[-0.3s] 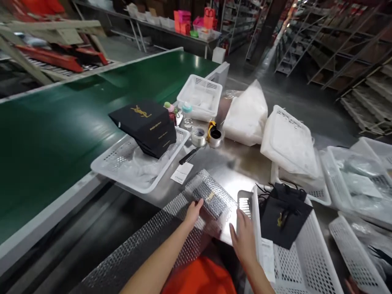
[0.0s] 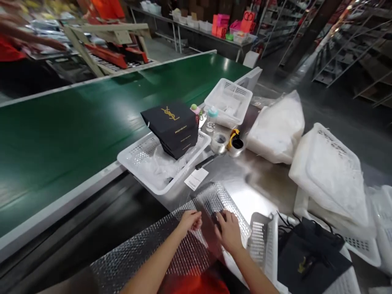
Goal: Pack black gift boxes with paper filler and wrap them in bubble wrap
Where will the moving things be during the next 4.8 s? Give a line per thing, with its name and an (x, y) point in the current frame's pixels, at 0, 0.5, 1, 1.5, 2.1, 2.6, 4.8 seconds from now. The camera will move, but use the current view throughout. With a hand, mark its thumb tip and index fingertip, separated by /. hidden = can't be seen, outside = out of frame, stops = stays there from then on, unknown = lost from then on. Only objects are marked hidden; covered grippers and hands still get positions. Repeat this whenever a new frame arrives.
black gift box with gold logo: (217, 207) (218, 213) (218, 213) (218, 213) (218, 213) (218, 213) (207, 222)
bubble wrap sheet: (217, 209) (210, 207) (217, 211) (212, 222) (212, 222) (212, 222) (206, 229)
long bubble wrap strip: (153, 253) (166, 226) (155, 237) (111, 290) outside outside hidden
black utility knife: (205, 162) (204, 163) (236, 175) (209, 233) (190, 217) hidden (254, 209)
left hand: (201, 213)/(201, 218) (197, 213)/(199, 215) (199, 212)/(199, 216) (189, 231)/(190, 214) (180, 226)/(181, 211) (183, 228)/(181, 214) (192, 225)/(193, 226)
right hand: (217, 225)/(215, 215) (201, 162)/(203, 159) (234, 173)/(240, 170) (208, 249)/(209, 231) (191, 225)/(191, 211) outside (211, 230)/(229, 208)

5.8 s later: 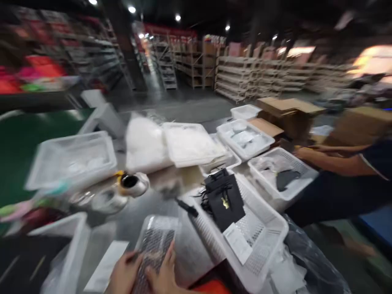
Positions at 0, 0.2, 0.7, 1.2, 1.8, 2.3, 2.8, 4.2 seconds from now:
black gift box with gold logo: (153, 255) (148, 251) (140, 266) (144, 261) (123, 288) outside (124, 267) (129, 276)
bubble wrap sheet: (154, 252) (146, 250) (139, 262) (144, 258) (120, 291) outside (121, 269) (129, 276)
yellow tape dispenser: (133, 183) (133, 183) (133, 183) (136, 186) (151, 257) (148, 267) outside (167, 269)
left hand: (145, 248)/(144, 246) (139, 258)/(142, 245) (156, 264)/(161, 251) (153, 269)/(158, 252) (145, 275)/(150, 266) (125, 293)/(115, 269) (130, 281)/(113, 258) (134, 287)/(141, 265)
right hand: (147, 266)/(168, 231) (134, 292)/(163, 254) (127, 199)/(125, 197) (128, 194)/(132, 190) (144, 258)/(155, 265) (134, 276)/(144, 279) outside (157, 278)/outside

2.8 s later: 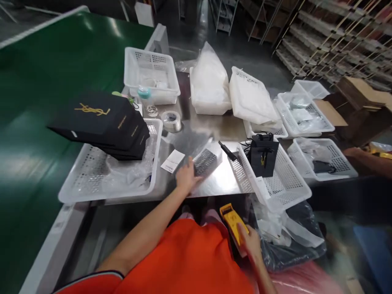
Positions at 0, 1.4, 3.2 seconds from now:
black gift box with gold logo: (202, 164) (209, 172) (210, 175)
bubble wrap sheet: (202, 163) (210, 172) (212, 175)
yellow tape dispenser: (235, 228) (238, 176) (220, 171)
left hand: (199, 174)/(190, 157) (203, 178)/(206, 169) (207, 141)/(203, 143)
right hand: (241, 220)/(241, 230) (244, 172)/(234, 181) (223, 170)/(220, 174)

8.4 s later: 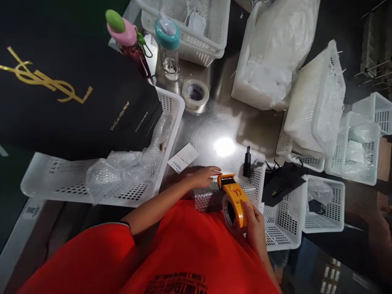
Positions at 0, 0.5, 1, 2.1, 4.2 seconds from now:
black gift box with gold logo: (217, 196) (215, 201) (225, 214) (228, 219) (280, 228)
bubble wrap sheet: (219, 195) (216, 200) (226, 214) (229, 219) (282, 227)
yellow tape dispenser: (234, 203) (232, 203) (231, 206) (240, 247) (252, 201)
left hand: (208, 178)/(219, 176) (214, 199)/(213, 185) (213, 208)/(215, 184) (218, 206)/(218, 181) (246, 193)/(243, 185)
right hand: (243, 201)/(238, 206) (244, 201)/(239, 207) (244, 199)/(238, 206) (251, 250)/(241, 246) (259, 201)/(254, 188)

